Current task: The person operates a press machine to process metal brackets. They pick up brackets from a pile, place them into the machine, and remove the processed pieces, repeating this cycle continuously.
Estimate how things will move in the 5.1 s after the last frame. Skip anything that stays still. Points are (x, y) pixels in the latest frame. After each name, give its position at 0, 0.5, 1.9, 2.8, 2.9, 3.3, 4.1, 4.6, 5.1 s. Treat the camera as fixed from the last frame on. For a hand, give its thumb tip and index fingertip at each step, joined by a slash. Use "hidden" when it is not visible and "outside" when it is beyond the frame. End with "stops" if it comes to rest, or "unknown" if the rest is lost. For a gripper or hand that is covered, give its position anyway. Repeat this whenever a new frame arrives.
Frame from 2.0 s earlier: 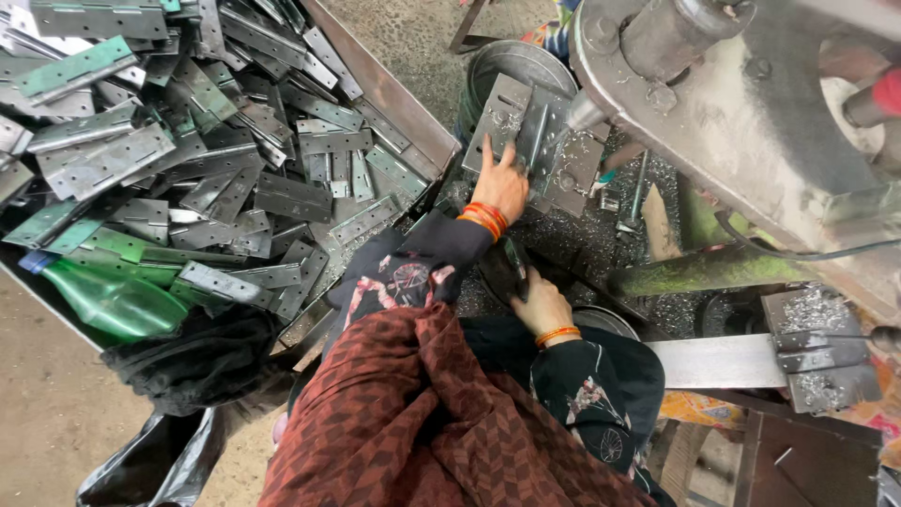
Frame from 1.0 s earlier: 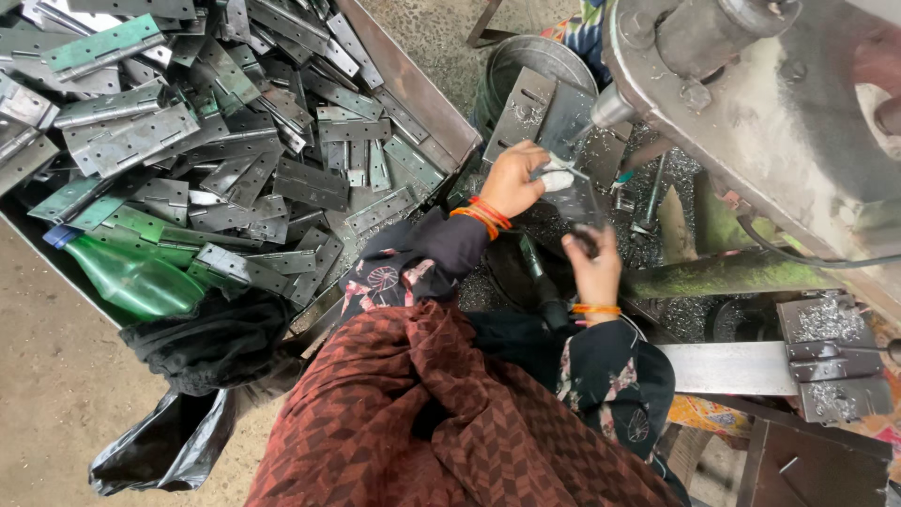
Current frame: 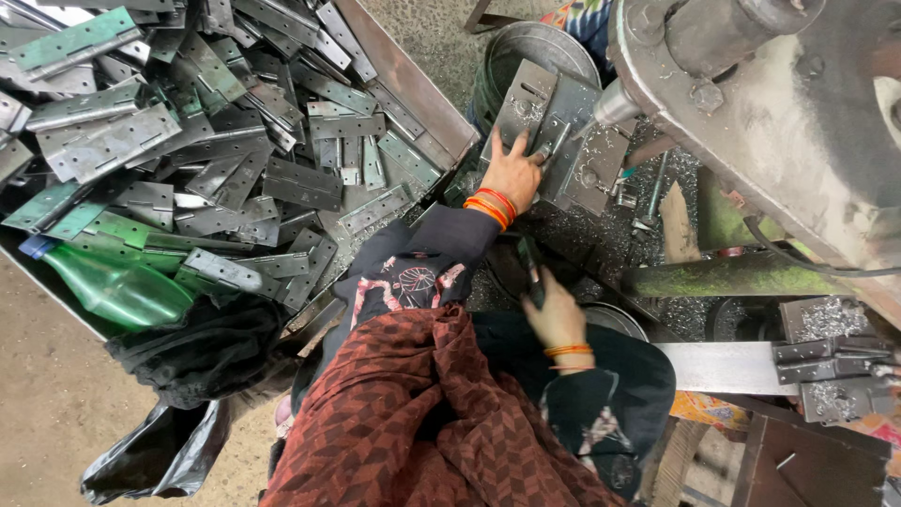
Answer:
steel hinge with holes: (555, 148) (556, 142) (560, 128) (559, 125) (557, 125) (557, 119) (565, 107) (565, 102) (575, 98)
bent metal press lever with dark grip: (532, 273) (533, 258) (527, 270) (519, 269) (525, 265) (517, 272) (517, 271) (515, 278) (533, 270)
left hand: (530, 183)/(537, 169) (533, 183)/(528, 176) (534, 166)/(530, 161) (541, 165)/(533, 162) (541, 165)/(534, 161) (539, 158)/(534, 156) (542, 167)/(538, 154) (546, 155)/(539, 147) (508, 148)/(502, 124)
right hand: (522, 296)/(545, 265) (525, 284)/(544, 256) (517, 295)/(539, 264) (508, 300)/(531, 269) (515, 295)/(537, 264) (507, 300)/(527, 271) (507, 297)/(531, 270) (505, 305)/(528, 275) (524, 292)/(543, 264)

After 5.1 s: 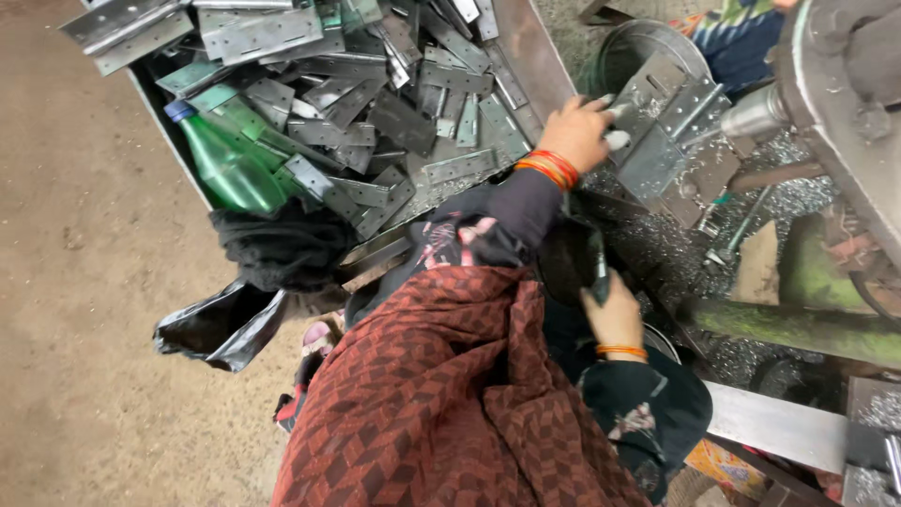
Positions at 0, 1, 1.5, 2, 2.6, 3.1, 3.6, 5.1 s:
steel hinge with holes: (459, 168) (472, 151) (472, 152) (496, 118) (659, 163) (659, 153) (662, 152) (670, 142)
bent metal press lever with dark grip: (598, 272) (605, 263) (603, 265) (603, 265) (597, 260) (596, 263) (591, 267) (575, 279)
left hand: (612, 143)/(612, 117) (455, 148)/(457, 139) (451, 148)/(455, 137) (483, 124)/(471, 89) (633, 179)/(635, 165) (627, 207)/(654, 183) (630, 193)/(634, 185) (641, 184)/(635, 178)
right hand: (583, 292)/(609, 270) (589, 284)/(620, 253) (589, 284)/(618, 254) (587, 287)/(618, 256) (583, 287)/(613, 253) (583, 289)/(613, 253) (575, 295)/(607, 264) (556, 300)/(590, 277)

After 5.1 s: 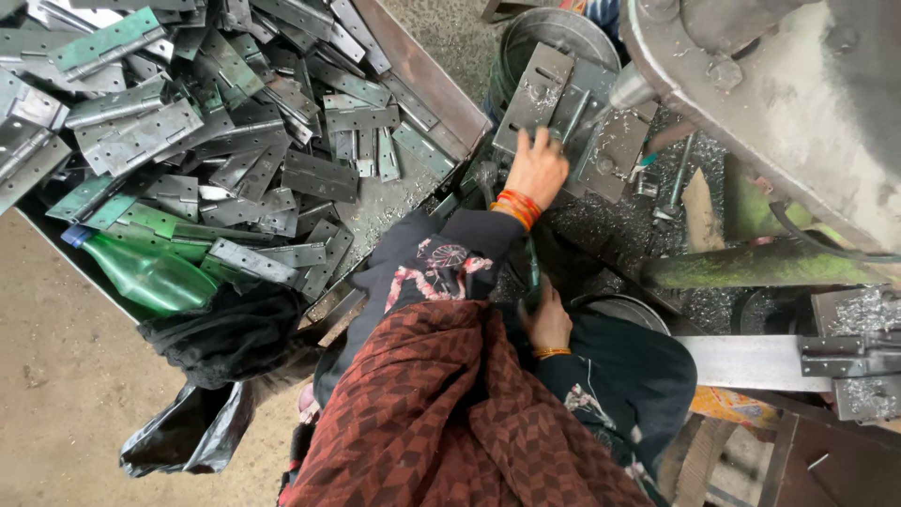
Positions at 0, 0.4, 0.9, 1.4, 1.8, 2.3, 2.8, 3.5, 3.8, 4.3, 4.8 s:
bent metal press lever with dark grip: (532, 275) (542, 270) (560, 262) (576, 282) (568, 276) (578, 280) (579, 286) (580, 280) (580, 287) (573, 283) (566, 275)
left hand: (559, 170)/(553, 165) (626, 251)/(636, 221) outside outside outside outside outside (673, 500)/(679, 502) (672, 502)/outside (641, 487)/(675, 497) (659, 491)/(671, 499)
right hand: (521, 300)/(547, 268) (521, 289)/(537, 268) (544, 295)/(565, 260) (559, 309)/(587, 274) (557, 323)/(586, 296) (552, 324)/(589, 304) (539, 326)/(587, 315) (535, 322)/(588, 310) (540, 325)/(590, 312) (534, 324)/(583, 312) (527, 319)/(575, 302)

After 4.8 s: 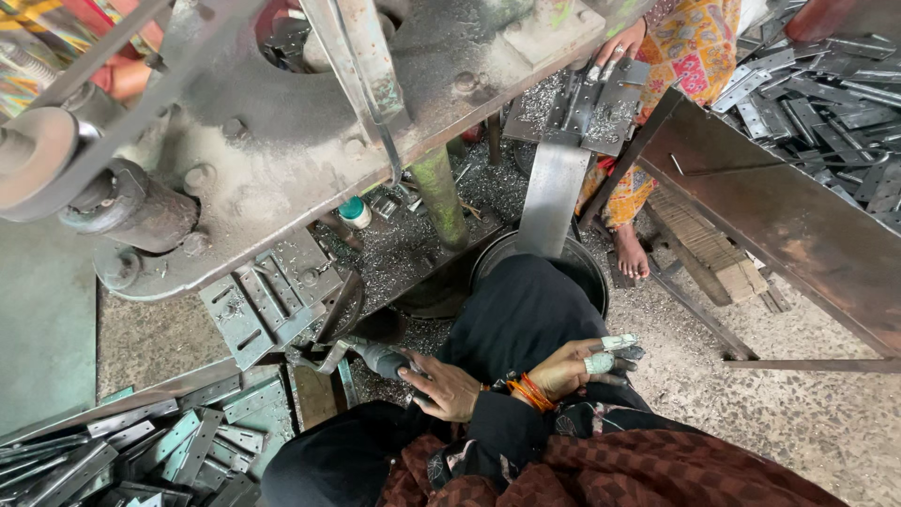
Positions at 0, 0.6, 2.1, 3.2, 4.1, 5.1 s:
bent metal press lever with dark grip: (384, 362) (385, 357) (411, 346) (410, 356) (412, 359) (419, 357)
left hand: (603, 364)/(625, 347) (608, 336)/(638, 331) (623, 346)/(640, 335) (608, 346)/(617, 346) (607, 351)/(622, 352) (652, 316)/(670, 297)
right hand: (420, 404)/(401, 371) (417, 399)/(402, 365) (422, 398)/(404, 370) (412, 410)/(408, 370) (414, 416)/(403, 375) (447, 409)/(428, 356)

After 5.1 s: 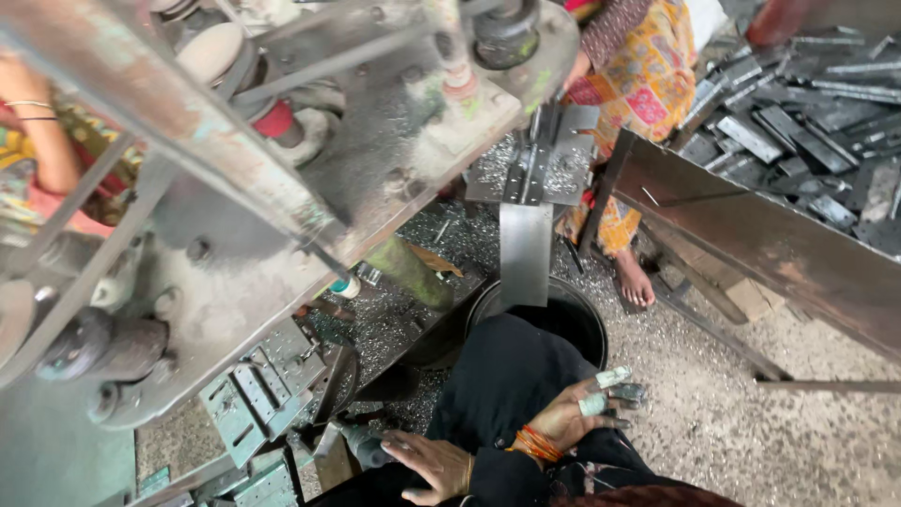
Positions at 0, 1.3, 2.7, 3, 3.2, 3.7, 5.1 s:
left hand: (603, 397)/(626, 373) outside outside outside/(614, 464) outside/(514, 486) outside outside
right hand: (408, 498)/(387, 440) (417, 482)/(403, 422) (428, 465)/(412, 413) (433, 461)/(418, 410) (436, 457)/(420, 409) (438, 446)/(426, 400) (428, 444)/(412, 404)

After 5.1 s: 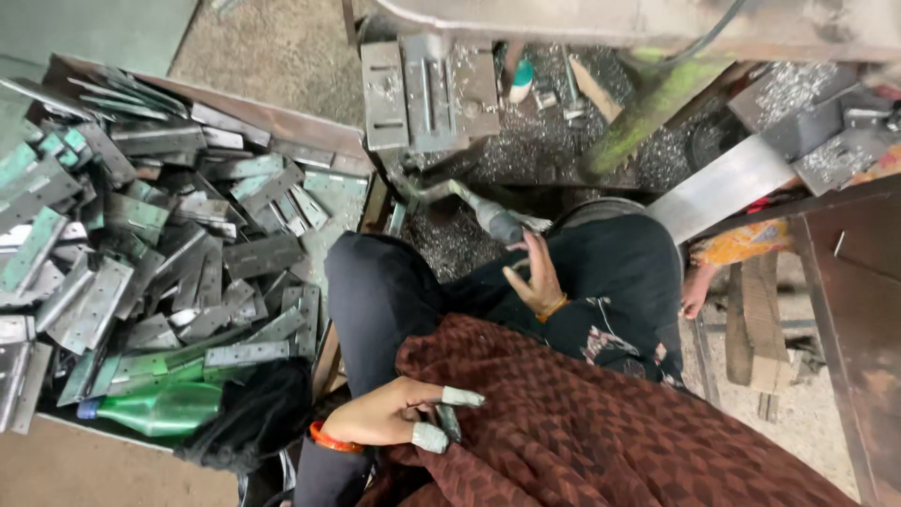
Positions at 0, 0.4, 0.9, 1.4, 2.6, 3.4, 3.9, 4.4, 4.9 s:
steel hinge with holes: (428, 96) (428, 96) (445, 97) (450, 92) (451, 93) (453, 131) (464, 136) (496, 139) (466, 123)
bent metal press lever with dark grip: (497, 221) (497, 221) (482, 218) (491, 238) (487, 240) (482, 229) (498, 225) (521, 224) (521, 224)
left hand: (444, 447)/(479, 399) (393, 289)/(399, 251) (450, 146)/(443, 128) (449, 130)/(445, 116) (456, 125)/(447, 117) (452, 178)/(444, 175) (454, 173)/(456, 153) (461, 139)/(461, 128) (443, 141)/(425, 118)
right hand: (511, 270)/(528, 233) (559, 234)/(561, 215) (484, 241)/(489, 199) (492, 274)/(503, 227) (494, 279)/(503, 240) (497, 269)/(503, 227) (493, 260)/(505, 222) (518, 157)/(530, 139) (489, 166)/(478, 141)

